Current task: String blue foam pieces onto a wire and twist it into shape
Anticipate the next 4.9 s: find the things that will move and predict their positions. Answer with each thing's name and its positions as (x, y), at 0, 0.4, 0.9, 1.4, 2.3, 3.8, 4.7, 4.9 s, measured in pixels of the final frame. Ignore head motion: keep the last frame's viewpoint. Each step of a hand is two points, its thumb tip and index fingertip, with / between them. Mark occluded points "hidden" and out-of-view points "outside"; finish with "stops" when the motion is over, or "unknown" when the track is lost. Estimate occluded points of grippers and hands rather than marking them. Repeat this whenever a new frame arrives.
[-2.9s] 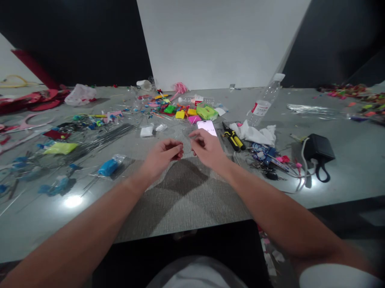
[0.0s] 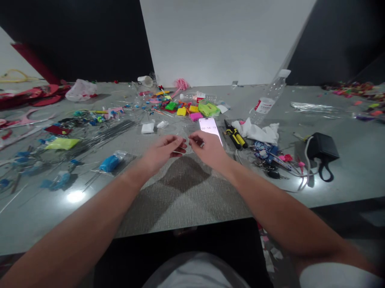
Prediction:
right hand: (191, 141)/(188, 142) (190, 139)/(180, 138) (190, 141)/(185, 134) (192, 139)/(187, 135) (190, 142)/(187, 142) (194, 142)/(190, 141) stops

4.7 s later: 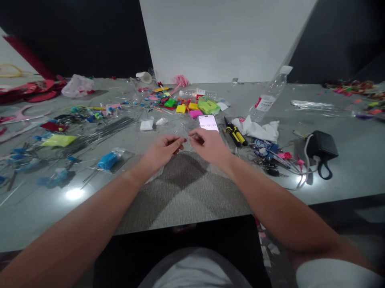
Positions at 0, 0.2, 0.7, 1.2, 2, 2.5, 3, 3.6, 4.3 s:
thin silver wire: (187, 139) (187, 138) (185, 138) (181, 144) (181, 147) (184, 139) (185, 138) (184, 141) (185, 142)
left hand: (186, 139)/(185, 146) (185, 138)/(185, 145) (185, 139)/(184, 147) (183, 136)/(183, 140) (178, 132)/(180, 139) (179, 135)/(181, 133) (182, 135)/(183, 140) (182, 143)/(183, 143) (183, 145)/(184, 146)
right hand: (191, 139)/(189, 138) (191, 138)/(189, 138) (190, 138)/(184, 137) (183, 148)/(182, 130) (182, 152)/(186, 144) (185, 138)/(187, 136) (187, 136)/(190, 137) (186, 139)/(187, 140) (191, 143)/(190, 143)

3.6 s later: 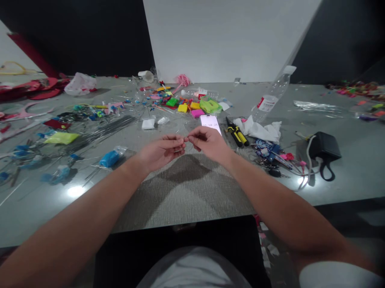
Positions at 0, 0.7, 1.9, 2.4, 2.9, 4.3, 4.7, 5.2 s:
left hand: (184, 142)/(185, 142) (185, 144)/(186, 145) (186, 142)/(184, 144) (185, 143)/(183, 146) (186, 151)/(183, 152) (184, 144)/(185, 145) (186, 144)/(187, 145) (188, 142)/(187, 143)
right hand: (188, 138)/(189, 139) (193, 142)/(192, 142) (188, 141)/(190, 142) (188, 137)/(188, 140) (186, 148)/(184, 143) (190, 139)/(190, 141) (191, 138)/(195, 133) (191, 136)/(196, 130)

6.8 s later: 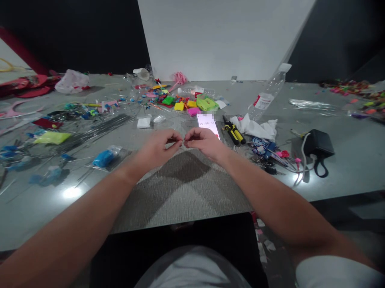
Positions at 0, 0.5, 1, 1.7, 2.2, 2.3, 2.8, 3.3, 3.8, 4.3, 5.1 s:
thin silver wire: (183, 142) (181, 141) (182, 139) (180, 138) (183, 134) (183, 134) (183, 134) (183, 134) (184, 133) (182, 138) (185, 140)
left hand: (181, 144)/(181, 144) (183, 142)/(179, 145) (182, 140)/(180, 140) (183, 136)/(178, 137) (179, 134)/(178, 130) (179, 134)/(178, 130) (180, 136)/(179, 132) (182, 138)/(181, 135) (184, 139)/(181, 140) (184, 140)/(181, 141) (187, 141)/(185, 147)
right hand: (184, 144)/(186, 140) (184, 142)/(186, 142) (184, 141)/(187, 142) (180, 141)/(181, 138) (186, 133)/(187, 132) (188, 130)/(188, 132) (186, 135)/(189, 130) (190, 137)/(185, 135) (189, 133)/(185, 134) (187, 139)/(186, 142) (189, 140)/(188, 143)

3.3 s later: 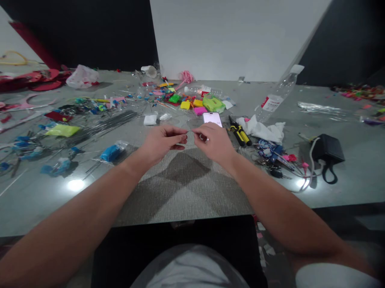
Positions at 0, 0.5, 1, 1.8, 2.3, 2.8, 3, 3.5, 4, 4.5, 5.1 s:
thin silver wire: (189, 132) (190, 132) (188, 136) (191, 139) (191, 142) (192, 147) (193, 142) (190, 139) (189, 137) stops
left hand: (188, 136)/(188, 133) (190, 137)/(188, 139) (191, 139)/(187, 139) (194, 140)/(191, 145) (193, 143)/(191, 147) (193, 150)/(189, 155) (192, 144)/(191, 149) (186, 140)/(185, 144) (186, 137)/(186, 139) (185, 132)/(180, 133) (185, 133)/(180, 135)
right hand: (196, 136)/(191, 134) (196, 132)/(192, 133) (193, 138)/(191, 140) (195, 139)/(194, 142) (193, 144)/(194, 143) (200, 149)/(194, 150) (198, 145)/(194, 144) (195, 143)/(193, 142) (193, 139)/(192, 139) (193, 134)/(193, 135) (192, 135)/(195, 136)

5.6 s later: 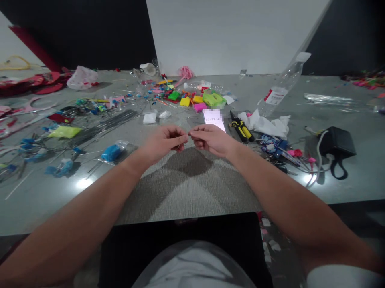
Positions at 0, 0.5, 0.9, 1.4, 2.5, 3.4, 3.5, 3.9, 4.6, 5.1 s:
right hand: (188, 134)/(194, 137) (187, 144)/(193, 144) (188, 142)/(193, 142) (188, 137)/(190, 137) (188, 139)/(189, 140) (186, 141)/(188, 145) (185, 143)/(188, 146) (185, 142)/(188, 143) (188, 140)/(189, 140) (192, 137)/(188, 140)

